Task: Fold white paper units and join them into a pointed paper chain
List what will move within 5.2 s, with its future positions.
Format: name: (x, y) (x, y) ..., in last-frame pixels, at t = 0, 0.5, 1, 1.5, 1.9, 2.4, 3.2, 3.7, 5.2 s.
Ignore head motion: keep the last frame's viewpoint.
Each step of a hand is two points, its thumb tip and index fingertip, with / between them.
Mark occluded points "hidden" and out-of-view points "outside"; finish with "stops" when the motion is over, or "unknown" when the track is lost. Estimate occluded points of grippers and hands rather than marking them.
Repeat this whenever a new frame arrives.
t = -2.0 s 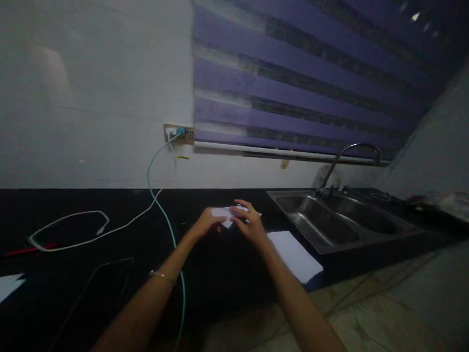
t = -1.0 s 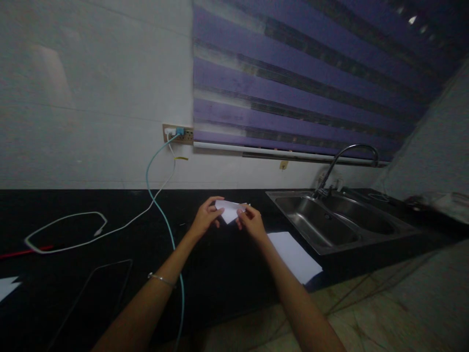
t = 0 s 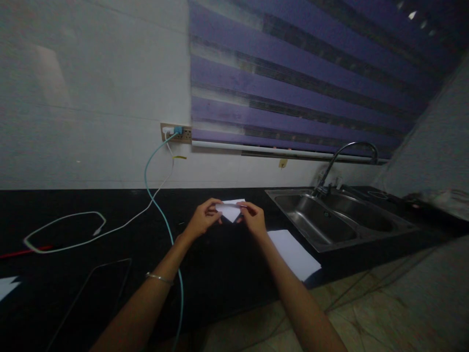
left hand: (223, 213)/(223, 205) (219, 211)/(219, 210) (226, 211)/(217, 204) (227, 213)/(227, 212) (230, 216)/(230, 216) (227, 215)/(226, 223) (222, 213)/(220, 227) (227, 218)/(227, 223) (222, 211)/(224, 211)
right hand: (241, 208)/(238, 204) (238, 216)/(236, 211) (242, 210)/(236, 212) (237, 212)/(245, 202) (232, 217)/(232, 215) (235, 214)/(234, 221) (239, 211)/(239, 222) (236, 212)/(240, 222) (240, 210)/(239, 215)

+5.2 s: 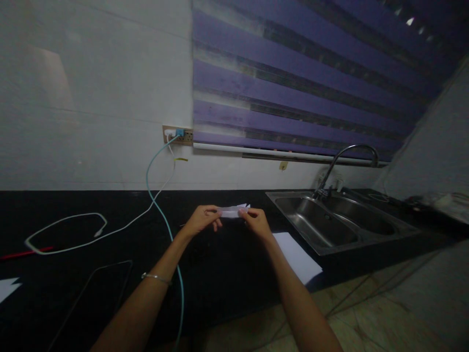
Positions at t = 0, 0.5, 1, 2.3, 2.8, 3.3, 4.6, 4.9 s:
left hand: (223, 213)/(225, 213) (223, 211)/(224, 210) (228, 218)/(227, 215) (228, 215)/(225, 219) (227, 213)/(225, 203) (227, 211)/(228, 210) (230, 214)/(227, 221) (229, 213)/(227, 222)
right hand: (241, 212)/(240, 217) (241, 212)/(236, 209) (237, 215)/(235, 217) (236, 216)/(237, 220) (237, 215)/(241, 207) (237, 213)/(239, 214) stops

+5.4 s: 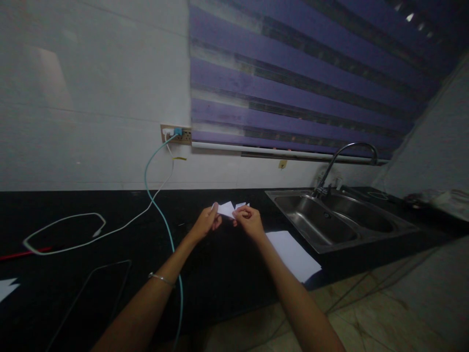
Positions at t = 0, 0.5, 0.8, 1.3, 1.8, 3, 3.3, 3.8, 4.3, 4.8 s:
folded white paper: (226, 209) (223, 210) (223, 210) (222, 208) (223, 205) (225, 215) (226, 219) (226, 224) (226, 229) (225, 233)
left hand: (219, 204)/(218, 224) (229, 214)/(222, 228) (227, 211)/(220, 228) (220, 205)/(214, 225) (216, 201)/(217, 216) (226, 209)/(227, 224) (230, 214)/(231, 225) (229, 215)/(231, 224) (233, 221)/(233, 227) (232, 221)/(231, 229)
right hand: (234, 213)/(236, 214) (231, 214)/(233, 216) (232, 215)/(234, 215) (229, 219)/(228, 226) (233, 214)/(230, 220) (234, 212)/(233, 216) (231, 215)/(232, 223) (230, 219)/(232, 226) (234, 221)/(235, 227) (232, 223)/(236, 228)

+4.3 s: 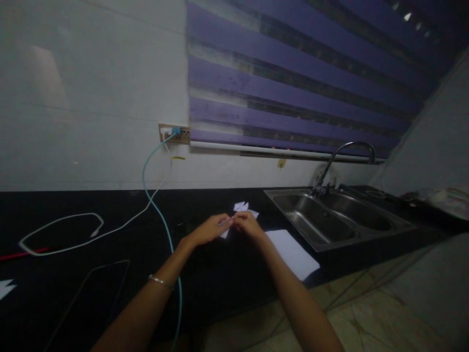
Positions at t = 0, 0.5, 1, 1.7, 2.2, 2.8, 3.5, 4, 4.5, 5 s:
folded white paper: (225, 228) (224, 232) (223, 228) (223, 227) (226, 227) (224, 220) (227, 213) (232, 208) stops
left hand: (232, 221)/(232, 227) (231, 220)/(230, 228) (229, 219)/(228, 225) (229, 217)/(228, 224) (229, 217)/(228, 225) (226, 211)/(226, 214) (222, 209)/(222, 207) (222, 209)/(220, 207) (230, 215)/(228, 221) (228, 213)/(226, 224)
right hand: (233, 220)/(234, 226) (231, 222)/(235, 227) (231, 219)/(234, 226) (228, 218)/(229, 223) (233, 217)/(237, 223) (231, 215)/(231, 220) (235, 219)/(229, 215) (241, 206)/(239, 207) (234, 214)/(240, 219) (241, 206)/(245, 200)

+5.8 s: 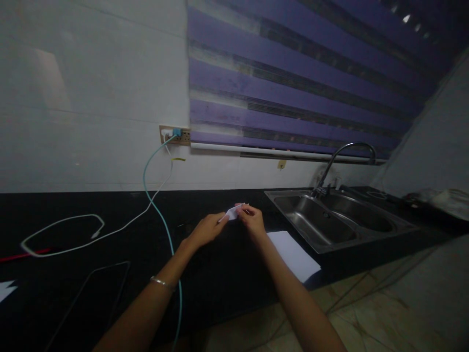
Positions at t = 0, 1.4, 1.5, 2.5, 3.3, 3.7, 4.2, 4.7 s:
folded white paper: (231, 214) (228, 226) (228, 224) (227, 225) (225, 233) (226, 235) (230, 228) (231, 227)
left hand: (229, 219)/(229, 224) (230, 217)/(230, 223) (228, 215)/(229, 222) (231, 215)/(233, 223) (231, 221)/(232, 231) (233, 222)/(233, 231) (232, 222)/(227, 238) (231, 218)/(234, 223)
right hand: (238, 209)/(237, 210) (230, 217)/(232, 213) (232, 215)/(232, 212) (233, 216)/(233, 218) (230, 225)/(232, 227) (231, 225)/(233, 227) (233, 215)/(234, 220) (234, 213)/(233, 215)

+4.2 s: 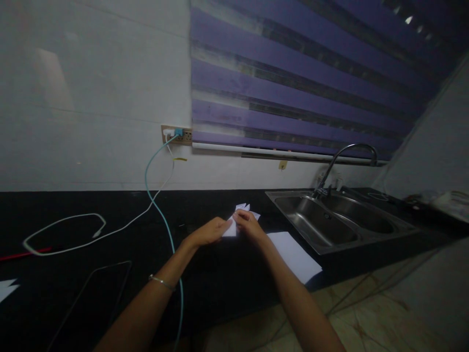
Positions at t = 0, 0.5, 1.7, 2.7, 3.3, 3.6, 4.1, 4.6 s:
folded white paper: (231, 228) (232, 227) (229, 222) (229, 216) (230, 220) (233, 217) (228, 216) (228, 219)
left hand: (233, 222)/(228, 238) (232, 218)/(235, 224) (233, 223)/(231, 214) (232, 221)/(230, 212) (227, 219)/(230, 214) (226, 209)/(232, 216) (232, 219)/(231, 216) (233, 217)/(231, 229)
right hand: (234, 215)/(235, 221) (235, 213)/(234, 215) (226, 233)/(227, 224) (233, 219)/(230, 221) (238, 220)/(233, 215) (240, 217)/(234, 211) (238, 217)/(234, 207) (234, 217)/(233, 223)

